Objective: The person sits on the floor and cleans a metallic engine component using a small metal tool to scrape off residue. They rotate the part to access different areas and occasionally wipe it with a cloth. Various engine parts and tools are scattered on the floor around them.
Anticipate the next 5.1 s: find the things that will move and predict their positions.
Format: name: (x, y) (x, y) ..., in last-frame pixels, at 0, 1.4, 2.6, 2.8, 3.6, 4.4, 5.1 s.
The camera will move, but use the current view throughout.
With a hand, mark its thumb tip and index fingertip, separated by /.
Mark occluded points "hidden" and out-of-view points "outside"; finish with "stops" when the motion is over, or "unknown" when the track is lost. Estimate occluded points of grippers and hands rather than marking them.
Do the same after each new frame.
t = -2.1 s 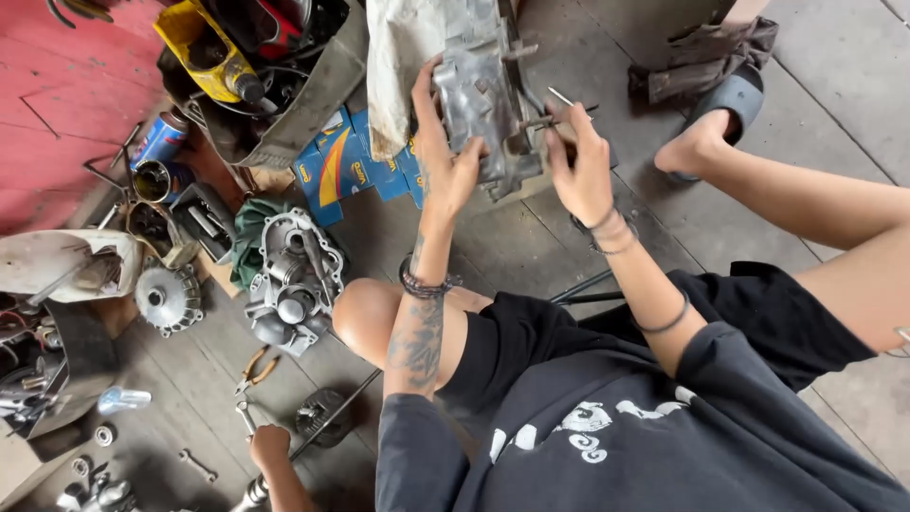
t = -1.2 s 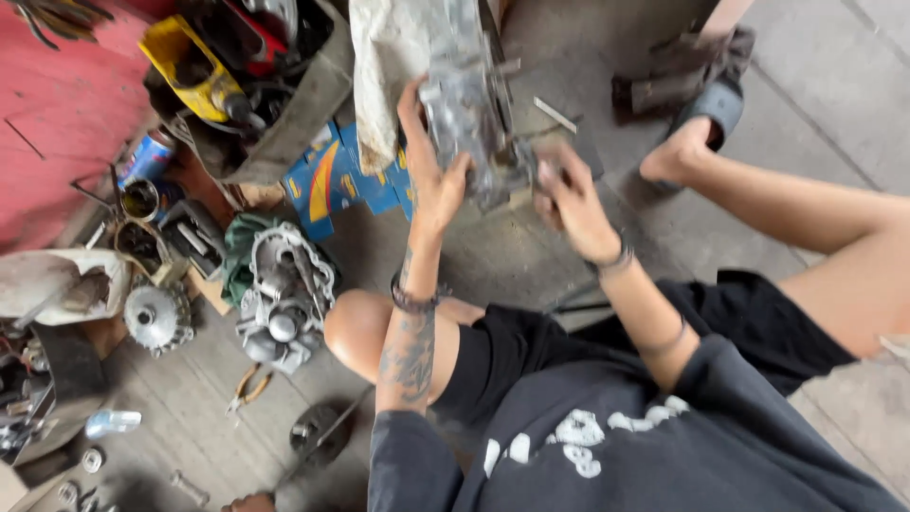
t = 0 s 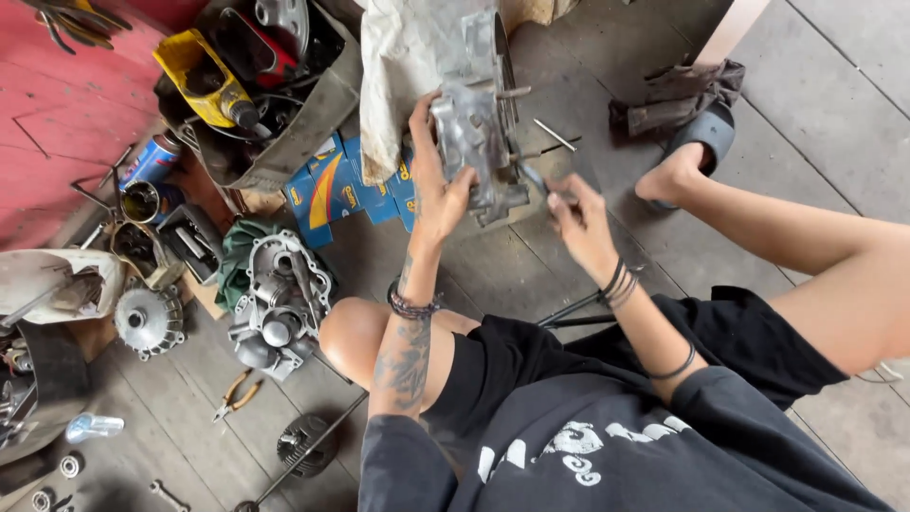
small dark-handled scraping tool: (539, 181) (555, 149) (529, 182) (561, 145) (532, 176) (539, 186) (539, 168)
left hand: (471, 162)/(435, 94) (468, 160)/(457, 81) (453, 141)/(424, 74) (463, 142)/(434, 75) (457, 141)/(432, 71) (456, 158)/(444, 75) (464, 147)/(440, 72)
right hand: (550, 194)/(550, 202) (577, 166)/(585, 175) (549, 199)/(564, 207) (576, 158)/(580, 165) (547, 186)/(554, 195) (546, 196)/(555, 208) (545, 179)/(552, 188)

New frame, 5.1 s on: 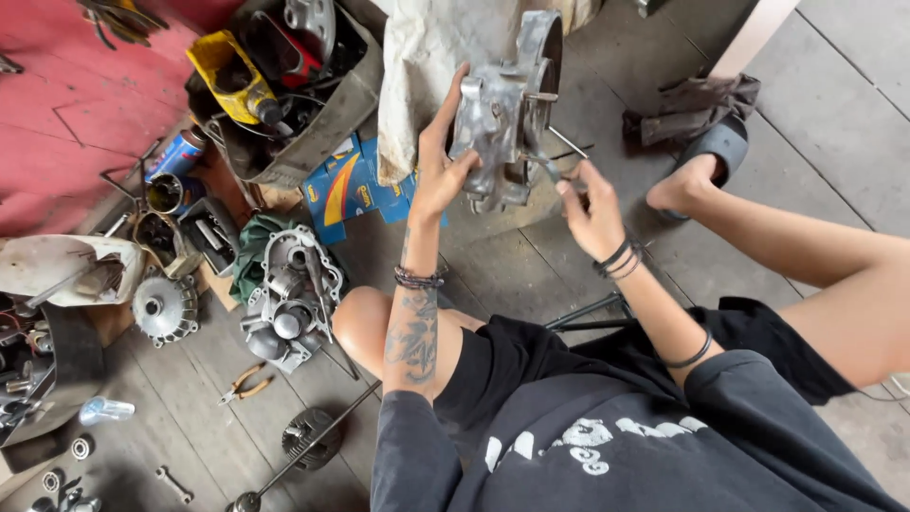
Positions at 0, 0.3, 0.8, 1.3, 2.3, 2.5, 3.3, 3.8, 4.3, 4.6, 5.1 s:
silver engine crankcase: (505, 114) (513, 116) (509, 115) (511, 115) (493, 116) (494, 120) (526, 126) (504, 131) (529, 128) (519, 130) (509, 130)
small dark-handled scraping tool: (552, 171) (565, 160) (554, 183) (557, 156) (550, 167) (563, 158) (585, 146) (553, 144) (556, 184) (548, 189) (554, 178)
left hand: (481, 143)/(462, 72) (495, 148)/(475, 74) (485, 145)/(467, 72) (486, 149)/(470, 75) (469, 154)/(448, 66) (470, 154)/(451, 69) (506, 165)/(498, 87) (470, 171)/(467, 82) (513, 140)/(501, 90) (482, 137)/(478, 105) (480, 130)/(472, 97)
right hand: (558, 181)/(564, 190) (567, 160)/(574, 175) (565, 191)/(565, 203) (558, 161)/(554, 169) (559, 173)/(554, 174) (569, 165)/(564, 170) (594, 155)/(584, 157) (561, 158)/(551, 169) (563, 197)/(557, 222) (552, 198)/(550, 224) (564, 190)/(563, 217)

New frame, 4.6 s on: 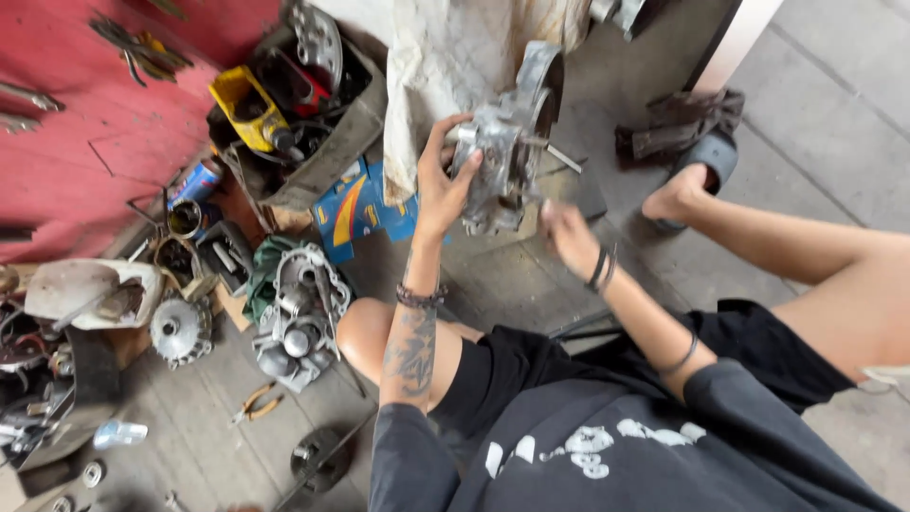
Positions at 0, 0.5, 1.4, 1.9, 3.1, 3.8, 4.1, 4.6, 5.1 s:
silver engine crankcase: (506, 142) (496, 142) (486, 139) (489, 142) (485, 141) (492, 139) (492, 137) (499, 136) (487, 137)
small dark-handled scraping tool: (540, 199) (546, 189) (538, 195) (539, 206) (541, 176) (541, 200) (556, 189) (544, 167) (534, 203)
left hand: (473, 149)/(468, 121) (470, 143)/(462, 113) (465, 137)/(458, 110) (467, 143)/(458, 114) (463, 143)/(454, 114) (474, 138)/(463, 107) (473, 138)/(464, 105) (479, 142)/(469, 108) (464, 136)/(452, 105)
right hand: (544, 208)/(544, 232) (555, 200)/(556, 225) (547, 204)/(554, 234) (551, 213)/(560, 240) (546, 173)/(559, 204) (554, 205)/(571, 234) (569, 194)/(580, 223) (551, 170)/(563, 204) (551, 211)/(561, 236)

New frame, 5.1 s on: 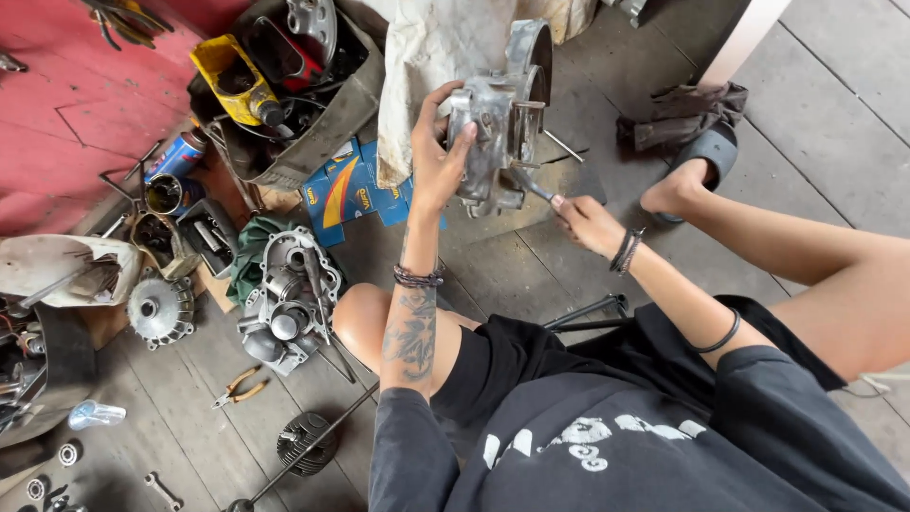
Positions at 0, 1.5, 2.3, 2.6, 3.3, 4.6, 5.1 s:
silver engine crankcase: (499, 122) (521, 119) (512, 123) (508, 122) (538, 120) (524, 117) (535, 109)
small dark-handled scraping tool: (539, 192) (557, 163) (538, 186) (542, 184) (564, 196) hidden hidden
left hand: (476, 120)/(464, 86) (495, 123)/(489, 84) (482, 121)/(475, 87) (485, 124)/(476, 85) (517, 144)/(514, 100) (490, 163)/(477, 159) (499, 156)/(485, 152)
right hand: (556, 201)/(565, 228) (561, 166)/(571, 197) (546, 189)/(558, 220) (552, 192)/(558, 223) (579, 191)/(598, 221) unknown

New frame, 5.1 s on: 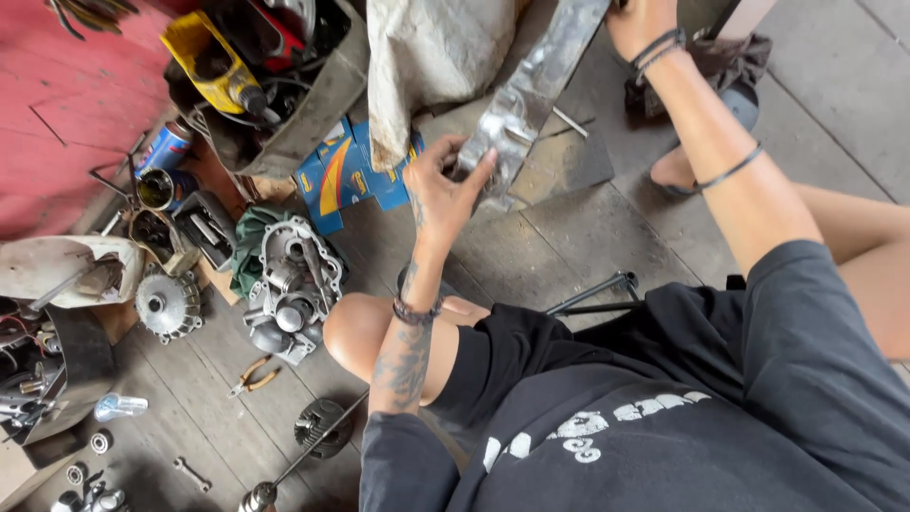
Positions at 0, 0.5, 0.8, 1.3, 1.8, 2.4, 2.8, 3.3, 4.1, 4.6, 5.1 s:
silver engine crankcase: (529, 91) (515, 104) (524, 93) (528, 91) (491, 100) (487, 102) (502, 116) (506, 110) (508, 112) (497, 125) (509, 114)
small dark-handled scraping tool: hidden hidden (582, 174) (579, 176) (541, 202) (541, 196) (558, 232) (580, 239) (582, 240) (568, 215) (576, 217)
left hand: (491, 148)/(475, 142) (509, 110)/(486, 91) (546, 105)/(488, 39) (541, 90)/(489, 42) (504, 95)/(451, 61) (504, 110)/(444, 79) (519, 147)/(456, 99) (526, 152)/(468, 100) (521, 138)/(464, 97) (514, 153)/(457, 114) (526, 147)/(474, 106)

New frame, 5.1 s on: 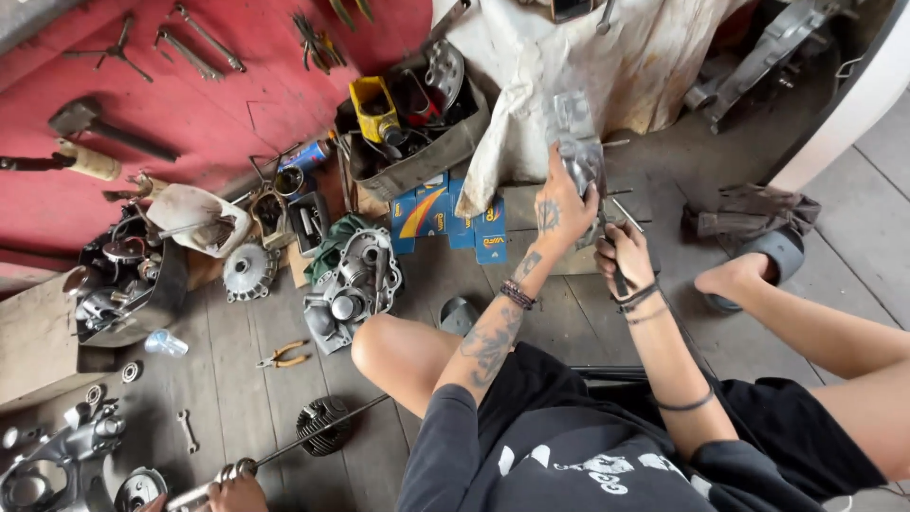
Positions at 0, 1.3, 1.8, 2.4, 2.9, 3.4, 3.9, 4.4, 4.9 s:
silver engine crankcase: (579, 159) (603, 150) (592, 156) (596, 144) (578, 159) (580, 152) (568, 158) stops
small dark-handled scraping tool: (611, 256) (633, 255) (626, 262) (626, 250) (607, 232) (605, 236) (601, 238) (599, 245) (586, 255)
left hand: (586, 187)/(555, 147) (608, 182)/(579, 135) (600, 180)/(569, 137) (603, 176)/(571, 132) (579, 174)/(556, 130) (571, 170)/(551, 126) (558, 179)/(532, 135) (563, 175)/(536, 133) (555, 171)/(524, 135)
right hand: (605, 232)/(607, 236) (622, 227)/(630, 244) (615, 225)/(624, 245) (619, 217)/(621, 239) (603, 230)/(605, 235) (598, 226)/(598, 238) (594, 223)/(588, 229) (595, 227)/(591, 233) (587, 239)/(588, 234)

